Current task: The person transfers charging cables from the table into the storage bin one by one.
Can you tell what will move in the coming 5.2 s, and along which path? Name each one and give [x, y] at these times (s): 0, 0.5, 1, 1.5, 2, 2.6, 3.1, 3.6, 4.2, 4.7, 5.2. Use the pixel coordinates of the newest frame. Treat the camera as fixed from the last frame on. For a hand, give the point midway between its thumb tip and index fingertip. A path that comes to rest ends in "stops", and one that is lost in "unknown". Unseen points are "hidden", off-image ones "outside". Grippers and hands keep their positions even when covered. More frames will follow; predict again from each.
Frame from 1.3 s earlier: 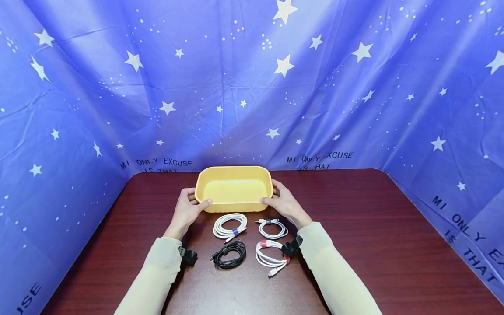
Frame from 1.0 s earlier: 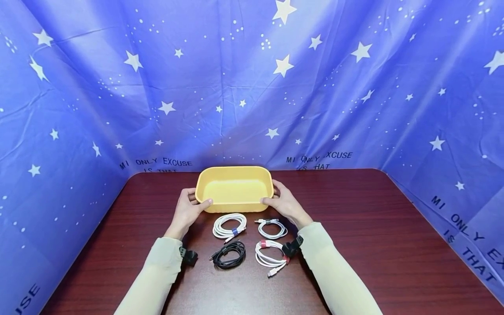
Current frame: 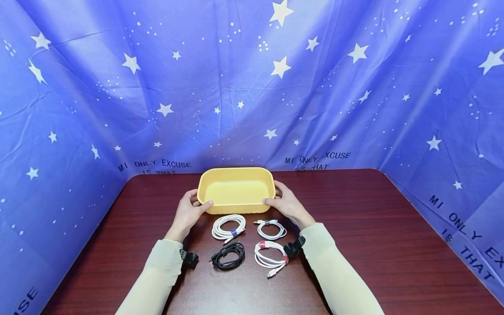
left hand: [212, 197] [213, 197] [214, 197] [214, 197] [216, 196] [217, 196] [218, 196] [219, 196] stops
right hand: [273, 191] [275, 191] [276, 191] [275, 191] [276, 191] [278, 191] [278, 191] [280, 192] stops

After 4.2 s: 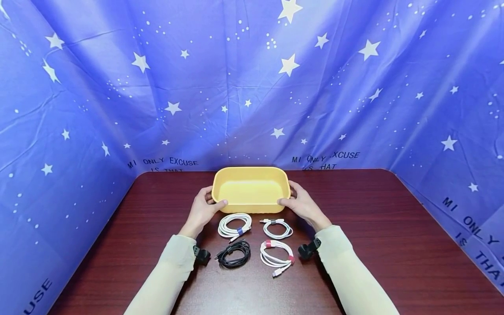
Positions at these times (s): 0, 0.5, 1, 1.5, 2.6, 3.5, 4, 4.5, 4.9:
right hand: [288, 191] [289, 192] [290, 192] [296, 188] [290, 186] [283, 208] [280, 226] [281, 239] [281, 243]

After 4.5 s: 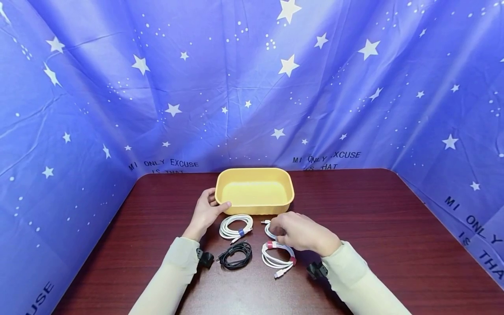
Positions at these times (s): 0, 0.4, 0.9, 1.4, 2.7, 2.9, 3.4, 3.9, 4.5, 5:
coiled white cable with red ties: [278, 256] [278, 256] [278, 256] [278, 255] [278, 255] [278, 255] [278, 251] [276, 242] [269, 226] [265, 213]
right hand: [282, 240] [282, 244] [281, 246] [282, 247] [283, 244] [283, 244] [285, 241] [280, 232] [273, 216] [267, 203]

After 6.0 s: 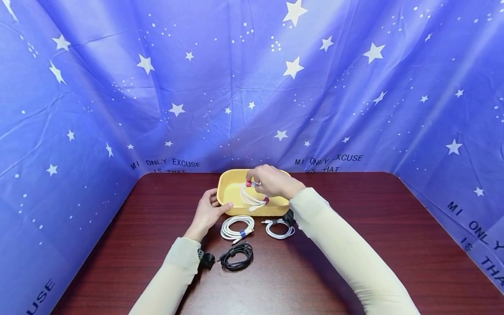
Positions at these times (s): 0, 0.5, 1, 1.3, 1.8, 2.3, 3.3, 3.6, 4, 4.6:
coiled white cable with red ties: [254, 194] [247, 190] [246, 190] [246, 192] [242, 195] [241, 198] stops
right hand: [258, 185] [251, 180] [251, 180] [249, 183] [245, 190] [241, 195] [244, 198] [244, 197] [245, 196] [247, 193]

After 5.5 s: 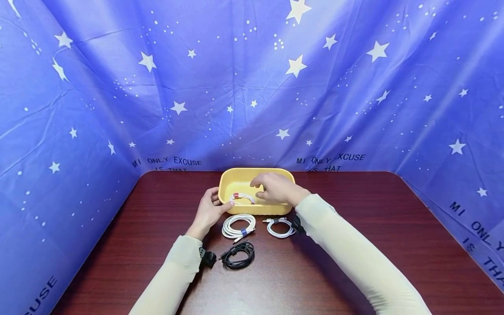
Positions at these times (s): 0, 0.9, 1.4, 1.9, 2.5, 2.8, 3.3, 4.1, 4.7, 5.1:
right hand: [260, 191] [268, 196] [274, 200] [278, 205] [284, 214] [285, 218] [288, 223] [289, 227] stops

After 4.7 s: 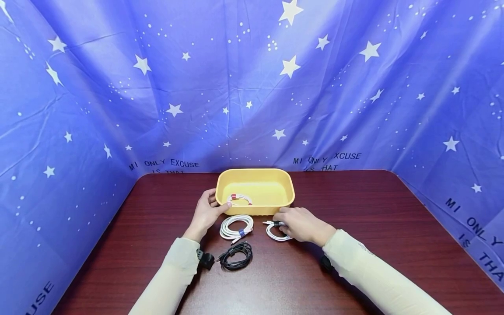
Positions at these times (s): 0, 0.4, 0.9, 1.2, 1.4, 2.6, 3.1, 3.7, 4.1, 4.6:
coiled white cable with dark tie: [280, 231] [281, 232] [282, 233] [282, 233] [282, 233] [282, 233] [280, 232] [281, 223] [281, 218] [279, 209]
right hand: [286, 228] [288, 229] [290, 229] [291, 229] [291, 229] [289, 229] [287, 226] [285, 217] [286, 212] [283, 203]

